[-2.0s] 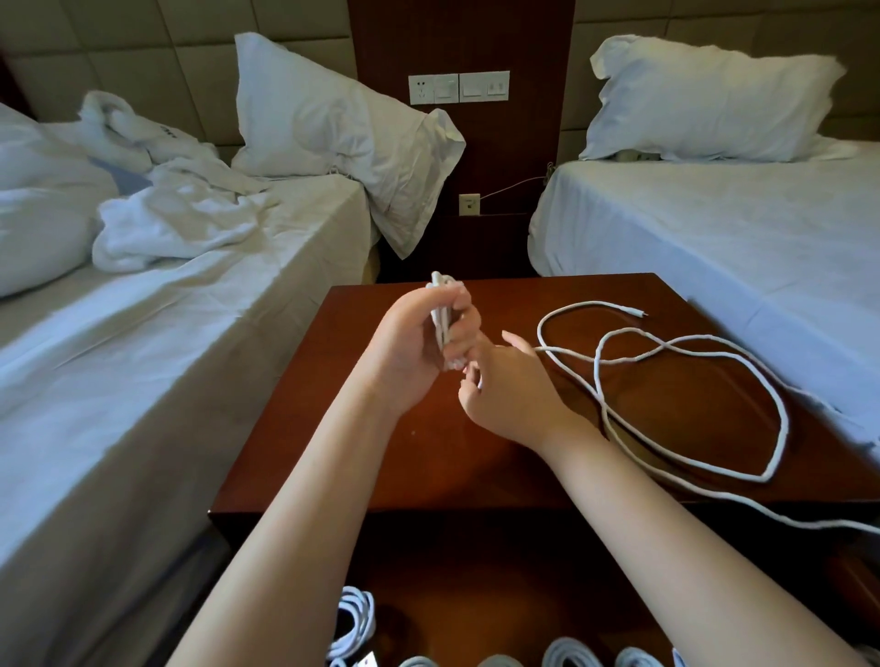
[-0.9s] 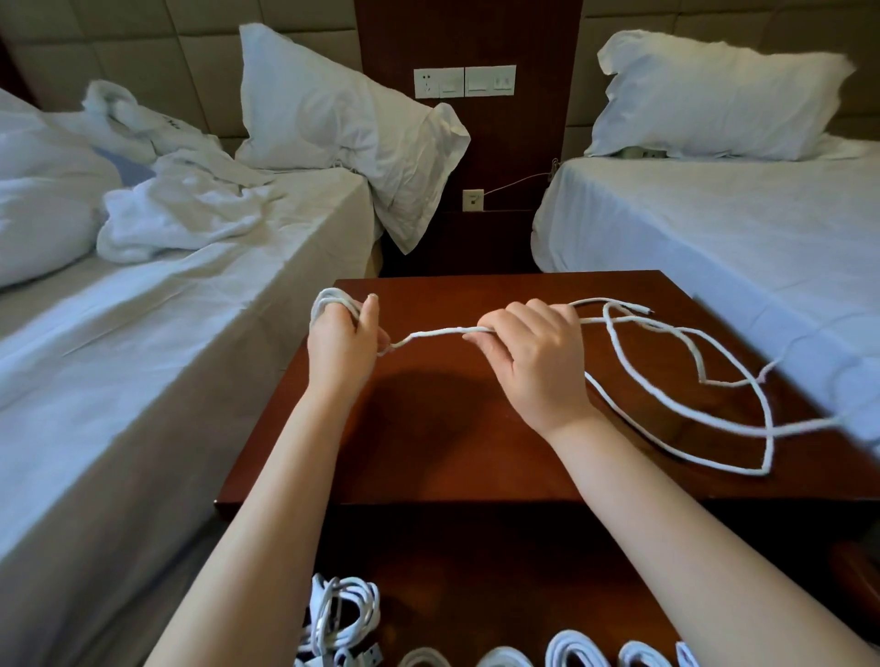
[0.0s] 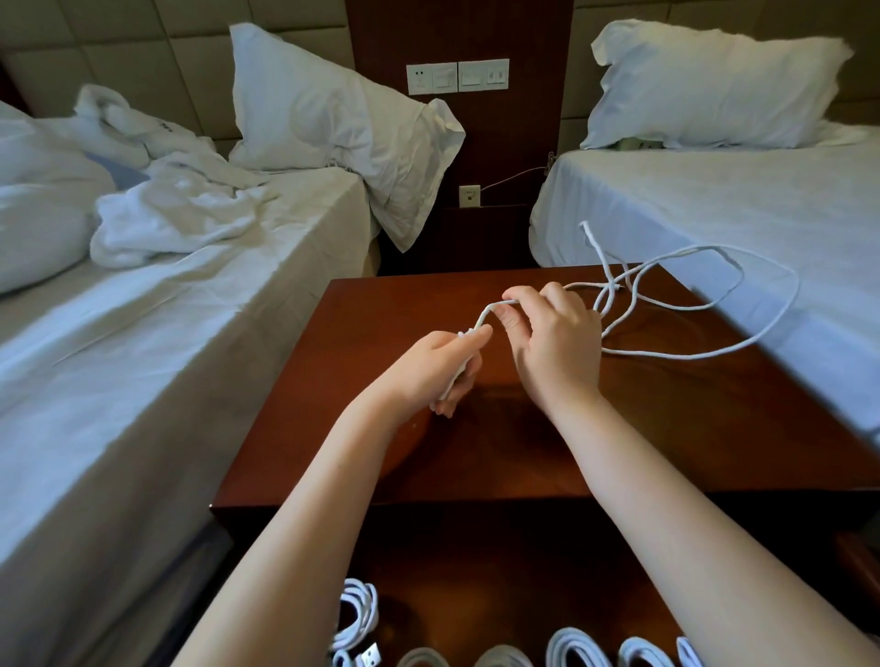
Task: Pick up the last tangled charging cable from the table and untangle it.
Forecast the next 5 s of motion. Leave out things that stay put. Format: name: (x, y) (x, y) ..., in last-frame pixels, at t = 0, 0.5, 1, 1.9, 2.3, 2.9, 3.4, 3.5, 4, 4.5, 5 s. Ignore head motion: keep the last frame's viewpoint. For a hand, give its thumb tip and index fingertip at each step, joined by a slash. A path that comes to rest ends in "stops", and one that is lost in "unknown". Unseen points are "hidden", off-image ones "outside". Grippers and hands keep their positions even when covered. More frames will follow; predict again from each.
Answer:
white charging cable: (512, 301) (503, 287) (469, 321) (452, 316) (498, 297) (489, 312) (460, 312) (459, 308) (434, 325) (433, 335) (429, 334)
left hand: (490, 324)/(471, 377) (484, 277)/(478, 328) (390, 245)/(407, 277) (411, 306)/(404, 361) (488, 310)/(480, 377) (514, 330)/(509, 354) (464, 262)/(474, 290) (460, 254)/(470, 281) (348, 232)/(373, 253) (362, 247)/(399, 275) (356, 254)/(391, 300)
right hand: (500, 299)/(508, 295) (481, 342)/(478, 356) (434, 373)/(452, 384) (485, 301)/(494, 295) (525, 280)/(529, 264) (499, 305)/(480, 311) (454, 341)/(458, 348) (456, 341)/(463, 352) (455, 333)/(458, 344) (454, 339)/(460, 341) (463, 330)/(479, 337)

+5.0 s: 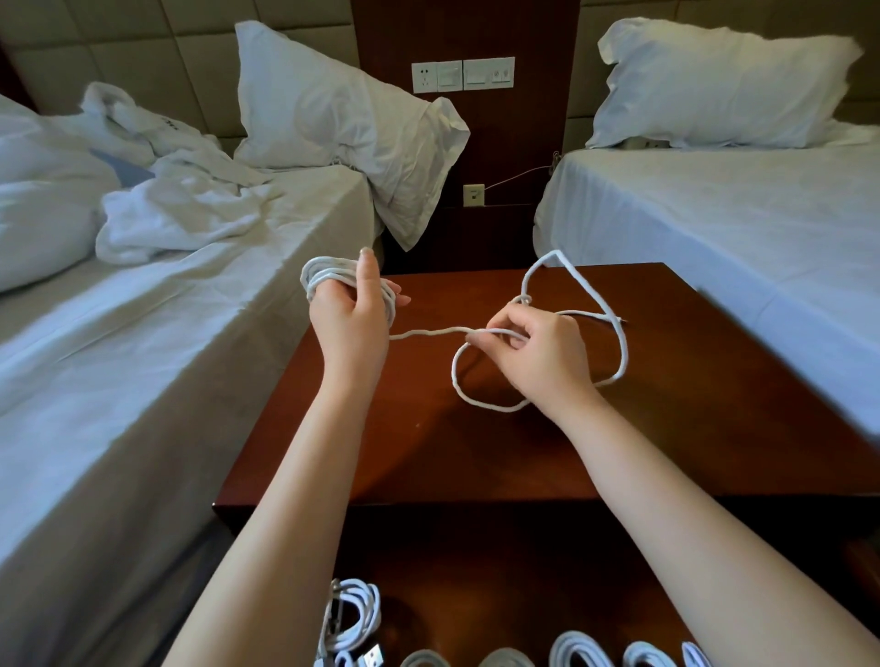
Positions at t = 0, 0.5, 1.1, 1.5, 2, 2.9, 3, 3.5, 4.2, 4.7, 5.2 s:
white charging cable: (433, 333) (455, 339) (444, 330) (436, 333) (437, 317) (431, 304) (431, 301) (439, 292) (458, 319) (485, 303) (435, 306)
left hand: (361, 252)/(395, 299) (444, 316)/(433, 365) (431, 343)/(400, 346) (421, 352)/(397, 355) (425, 331)/(404, 343) (382, 304)/(362, 320) (383, 302)/(363, 319) (403, 298)/(388, 310) (445, 334)/(425, 339) (503, 325)/(481, 349) (440, 250)/(435, 272)
right hand: (467, 330)/(484, 337) (459, 332)/(477, 326) (471, 331)/(485, 337) (470, 300)/(451, 261) (482, 305)/(505, 280) (546, 278)/(548, 249) (510, 273)/(504, 267) (456, 309)/(471, 329) (500, 270)/(520, 271) (512, 275)/(507, 309) (453, 330)/(432, 300)

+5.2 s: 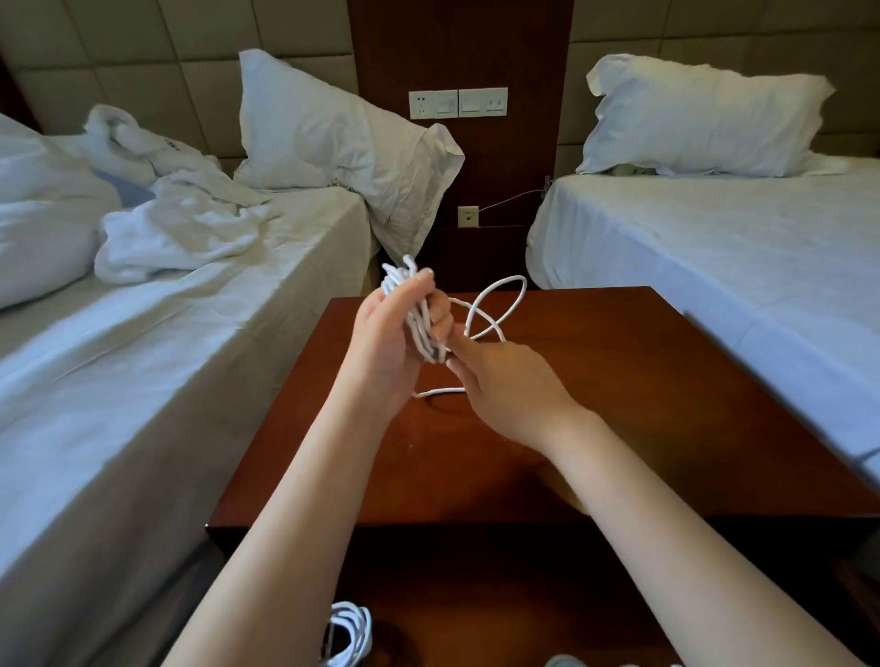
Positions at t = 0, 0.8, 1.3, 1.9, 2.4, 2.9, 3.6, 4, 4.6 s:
white charging cable: (429, 330) (415, 347) (440, 345) (471, 334) (474, 325) (456, 318) (479, 318) (428, 344) (375, 313)
left hand: (435, 278)/(429, 298) (379, 280)/(376, 321) (421, 327)/(414, 355) (476, 347)/(454, 385) (480, 355)/(458, 384) (450, 336)/(437, 371) (482, 329)/(462, 345) (440, 293)/(436, 304) (377, 286)/(398, 311)
right hand: (447, 353)/(426, 323) (451, 350)/(464, 349) (468, 313)/(487, 304) (488, 298)/(506, 295) (492, 308)/(467, 295) (521, 321)/(511, 315) (486, 341)/(477, 316) (430, 403)/(436, 383) (453, 373)/(459, 380)

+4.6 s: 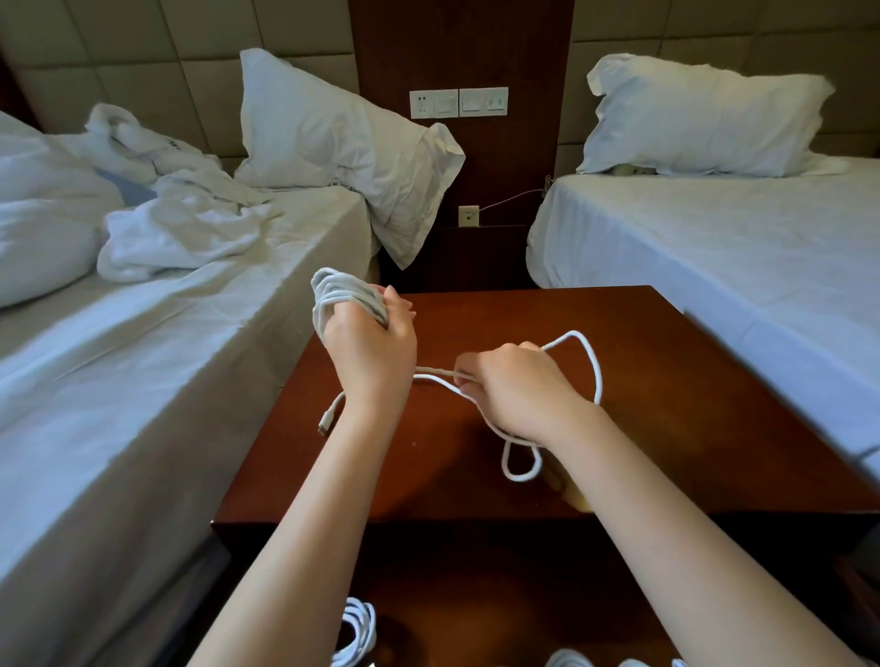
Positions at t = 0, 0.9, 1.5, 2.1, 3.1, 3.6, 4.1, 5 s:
white charging cable: (378, 311) (396, 318) (416, 311) (425, 336) (410, 317) (422, 316) (406, 317) (431, 294)
left hand: (380, 284)/(401, 309) (418, 311)/(406, 326) (434, 308)/(421, 315) (442, 353)/(429, 360) (408, 313)/(385, 347) (415, 311)/(398, 350) (432, 306)/(405, 342) (450, 309)/(432, 336)
right hand: (455, 370)/(461, 378) (471, 343)/(491, 341) (495, 338)/(509, 331) (516, 344)/(494, 312) (469, 358)/(474, 348) (549, 338)/(559, 345) (470, 345)/(496, 347) (519, 253)/(520, 242)

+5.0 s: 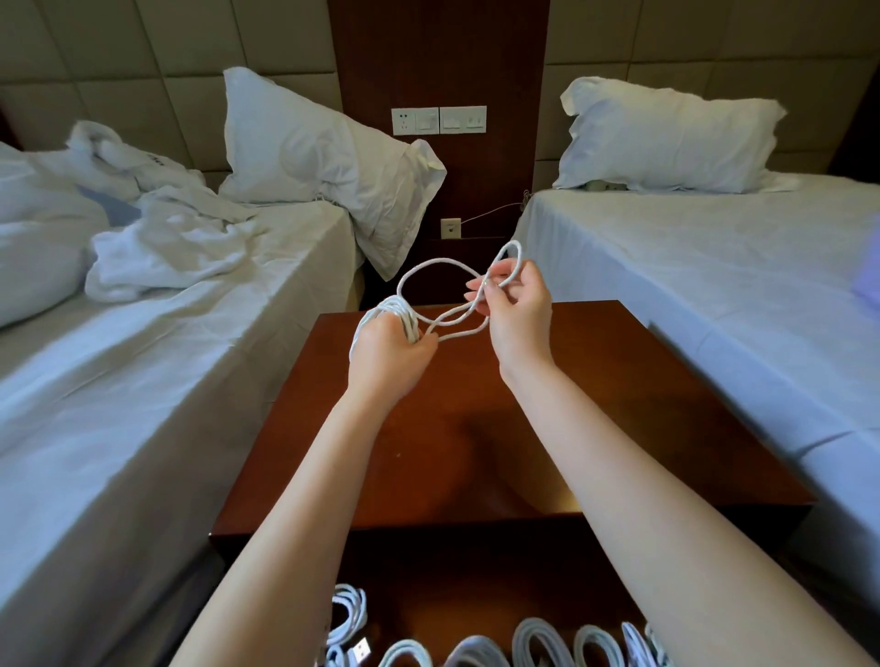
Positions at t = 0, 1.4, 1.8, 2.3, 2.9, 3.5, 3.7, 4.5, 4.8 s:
white charging cable: (413, 316) (379, 268) (380, 291) (397, 299) (461, 291) (399, 320) (373, 329) (428, 347) (458, 375)
left hand: (430, 329)/(414, 355) (372, 273)/(360, 300) (372, 302)/(362, 322) (404, 308)/(386, 321) (475, 302)/(478, 337) (395, 278)/(403, 280) (356, 294)/(362, 298) (453, 345)/(433, 396) (475, 398)/(461, 414)
right hand: (492, 278)/(493, 269) (531, 261)/(512, 225) (535, 281)/(524, 276) (509, 270)/(500, 281) (473, 274)/(455, 270) (434, 372)/(436, 380) (447, 370)/(449, 380) (491, 327)/(488, 319) (480, 330)/(473, 325)

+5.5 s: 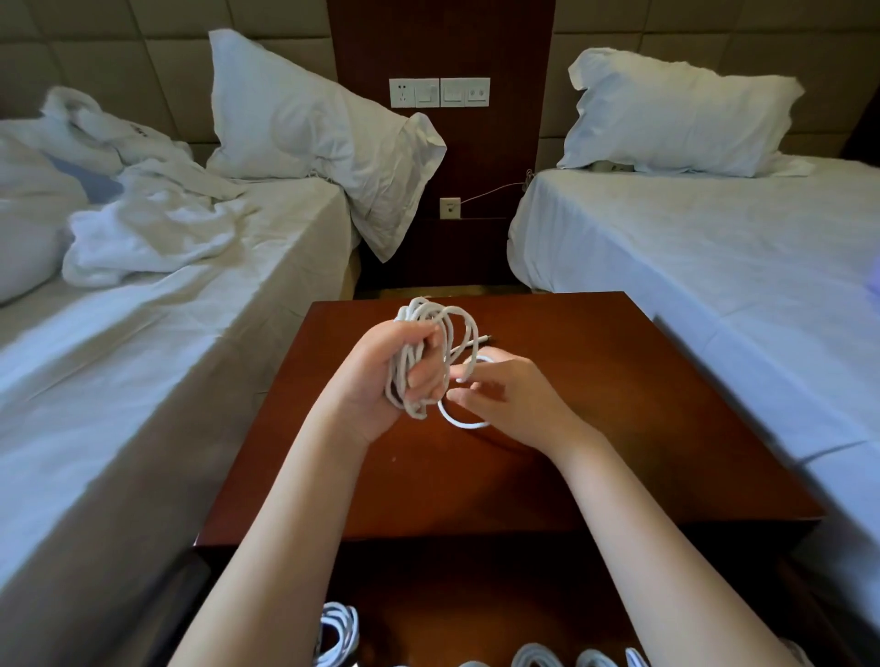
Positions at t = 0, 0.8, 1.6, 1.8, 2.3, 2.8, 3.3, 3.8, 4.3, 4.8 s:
white charging cable: (419, 352) (360, 340) (379, 335) (348, 330) (360, 322) (365, 335) (419, 377) (339, 337) (370, 325) (432, 326)
left hand: (437, 331)/(435, 350) (362, 291)/(359, 308) (374, 282)/(370, 311) (337, 282)/(353, 302) (393, 325)/(381, 366) (393, 335)/(389, 380) (450, 404)/(436, 409) (365, 355)/(369, 374) (393, 324)/(396, 371) (448, 337)/(429, 370)
right hand: (450, 387)/(441, 382) (426, 384)/(426, 399) (401, 408)/(442, 436) (398, 426)/(435, 443) (434, 364)/(446, 381) (440, 364)/(443, 372) (454, 359)/(461, 348) (480, 358)/(474, 380) (474, 321)/(461, 296) (465, 308)/(427, 312)

